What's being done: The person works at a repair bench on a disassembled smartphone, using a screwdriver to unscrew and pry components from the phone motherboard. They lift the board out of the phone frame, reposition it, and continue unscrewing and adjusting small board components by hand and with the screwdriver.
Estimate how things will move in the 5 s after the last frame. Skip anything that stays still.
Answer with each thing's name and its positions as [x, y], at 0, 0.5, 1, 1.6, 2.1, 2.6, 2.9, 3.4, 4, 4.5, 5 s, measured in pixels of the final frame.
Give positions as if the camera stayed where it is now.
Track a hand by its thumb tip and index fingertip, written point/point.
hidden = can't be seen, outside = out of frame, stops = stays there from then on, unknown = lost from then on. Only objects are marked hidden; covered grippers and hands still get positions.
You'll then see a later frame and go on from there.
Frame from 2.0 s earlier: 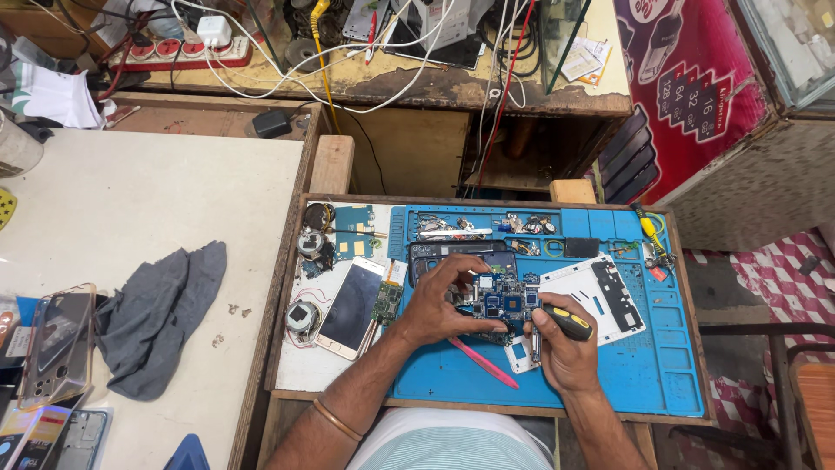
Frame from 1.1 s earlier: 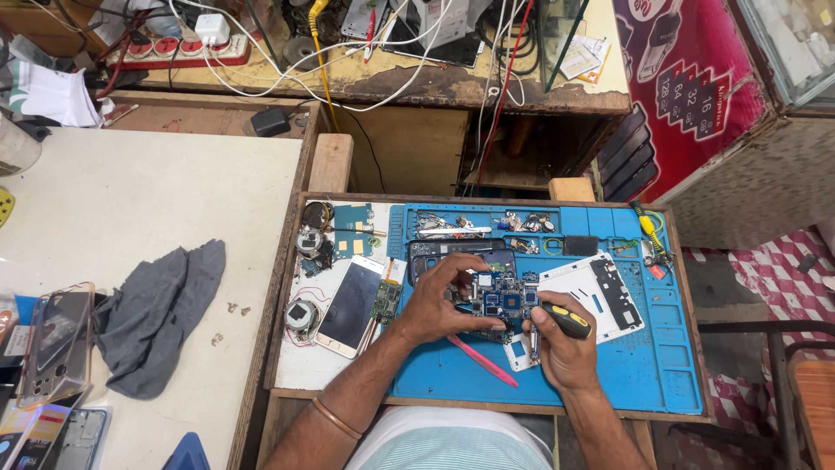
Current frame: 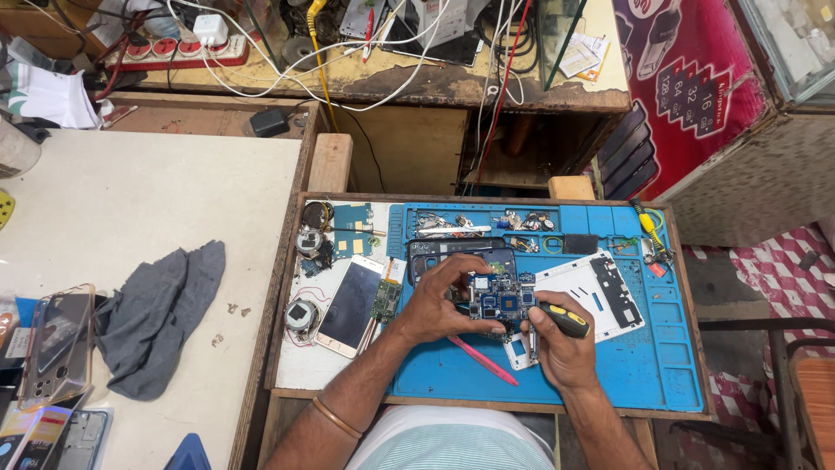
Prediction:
blue phone motherboard: [501, 299] [501, 298] [502, 298] [504, 295] [505, 295] [500, 284] [500, 285] [502, 288] [502, 288] [498, 279] [494, 277]
left hand: [498, 336]/[489, 273] [497, 336]/[488, 272] [498, 333]/[490, 270] [495, 328]/[484, 266] [496, 330]/[485, 268] [495, 320]/[473, 258] [494, 322]/[479, 260] [498, 328]/[485, 265] [497, 327]/[484, 265] [493, 311]/[477, 250] [492, 310]/[477, 248]
right hand: [536, 312]/[534, 297] [536, 312]/[534, 297] [536, 312]/[535, 297] [538, 311]/[535, 296] [539, 311]/[536, 296] [537, 311]/[535, 295] [537, 312]/[534, 296] [538, 311]/[535, 296] [538, 310]/[535, 294] [538, 311]/[536, 294] [543, 327]/[553, 301]

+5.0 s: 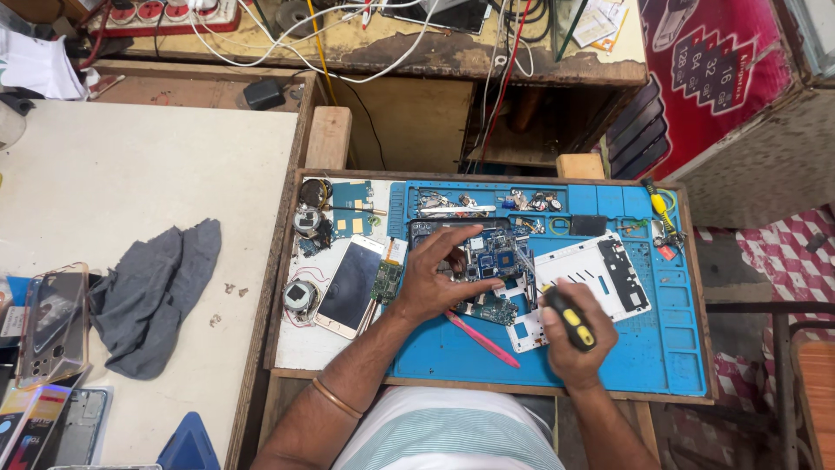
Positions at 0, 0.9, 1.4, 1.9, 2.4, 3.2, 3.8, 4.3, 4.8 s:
black and yellow screwdriver: [561, 309] [537, 316] stops
right hand: [547, 308]/[558, 282] [524, 318]/[525, 294] stops

